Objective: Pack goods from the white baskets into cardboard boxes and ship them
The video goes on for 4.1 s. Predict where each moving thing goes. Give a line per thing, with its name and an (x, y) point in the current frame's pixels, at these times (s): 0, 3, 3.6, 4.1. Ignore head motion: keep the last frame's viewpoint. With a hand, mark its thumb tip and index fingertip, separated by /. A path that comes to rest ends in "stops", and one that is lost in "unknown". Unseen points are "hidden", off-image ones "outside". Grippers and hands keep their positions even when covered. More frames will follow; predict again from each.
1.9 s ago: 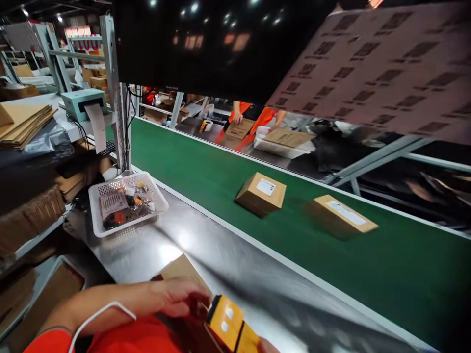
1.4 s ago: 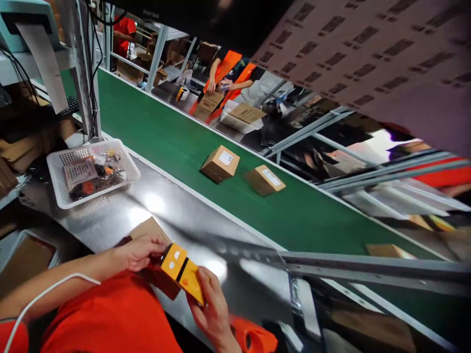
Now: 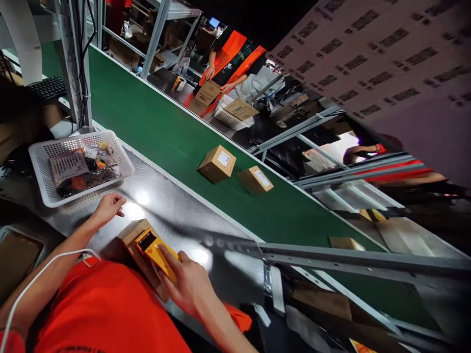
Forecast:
brown cardboard box: (140, 253) (150, 262) (142, 247) (138, 239)
bunch of clear bags of parts: (70, 165) (70, 165) (70, 165) (80, 161)
left hand: (130, 200)/(123, 203) (133, 228)/(133, 234) (108, 190)/(113, 190) (70, 160)/(78, 158)

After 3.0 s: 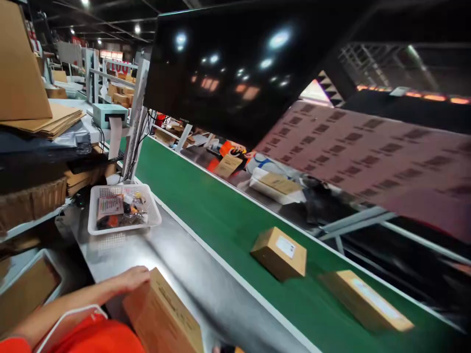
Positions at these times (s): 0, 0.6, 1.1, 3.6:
brown cardboard box: (163, 316) (157, 302) (153, 293) (153, 293)
bunch of clear bags of parts: (110, 206) (110, 206) (122, 201) (142, 181)
left hand: (152, 275)/(150, 285) (137, 229)/(140, 231) (117, 197)/(121, 197) (136, 182)/(133, 177)

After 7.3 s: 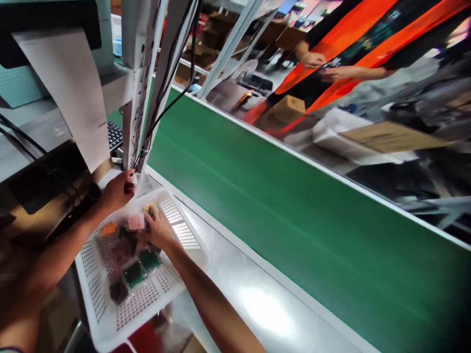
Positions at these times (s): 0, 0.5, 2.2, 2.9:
brown cardboard box: (188, 346) (188, 346) outside outside
bunch of bagged green and dark parts: (132, 263) (125, 264) outside outside
left hand: (130, 190)/(134, 177) (115, 282)/(123, 256) outside outside
right hand: (142, 236)/(143, 214) (135, 282)/(129, 237) outside outside

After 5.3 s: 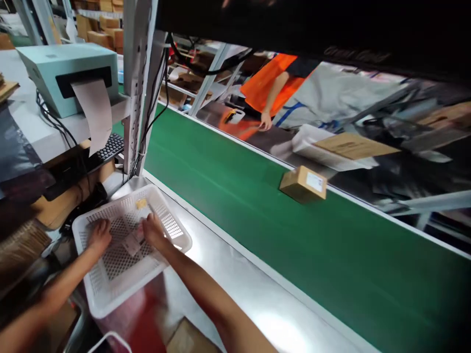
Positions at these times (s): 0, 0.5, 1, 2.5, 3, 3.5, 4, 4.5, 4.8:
brown cardboard box: (188, 338) (188, 338) (188, 338) (188, 338) outside outside outside outside outside
small yellow packet: (141, 203) (143, 204) (179, 224) hidden hidden outside hidden hidden hidden
small bag with printed label: (133, 243) (133, 243) (138, 243) outside outside outside hidden hidden hidden
left hand: (105, 236)/(107, 237) (111, 247)/(116, 248) (132, 249)/(134, 248) outside outside outside outside outside outside

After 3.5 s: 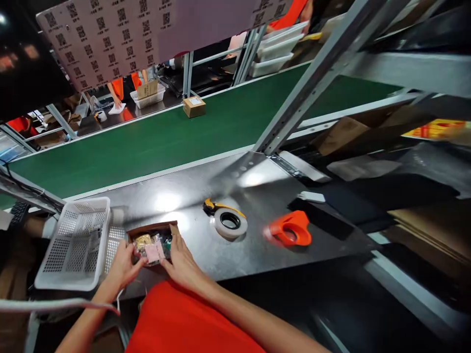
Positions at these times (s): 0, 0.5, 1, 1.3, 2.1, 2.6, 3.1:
brown cardboard box: (153, 248) (159, 247) (155, 252) (159, 254) (172, 254) (169, 259) (155, 265)
yellow tape dispenser: (227, 220) (227, 220) (227, 220) (227, 220) (194, 235) (187, 247) (188, 248)
left hand: (144, 256)/(137, 256) (157, 244)/(151, 227) (157, 275)/(150, 241) (155, 274)/(152, 244) (162, 276)/(160, 244) (164, 275)/(162, 248) (146, 245)/(158, 251)
right hand: (165, 260)/(170, 235) (175, 244)/(171, 233) (169, 272)/(160, 236) (170, 275)/(160, 244) (201, 243)/(183, 229) (193, 254)/(176, 253) (194, 251)/(177, 252)

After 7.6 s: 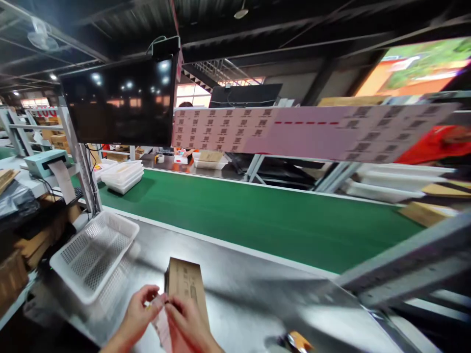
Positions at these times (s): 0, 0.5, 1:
white shipping label: (166, 327) outside outside
left hand: (165, 304)/(163, 295) (175, 328)/(172, 333) (181, 340)/(178, 349)
right hand: (160, 298)/(161, 311) (173, 332)/(169, 330) (176, 344)/(173, 339)

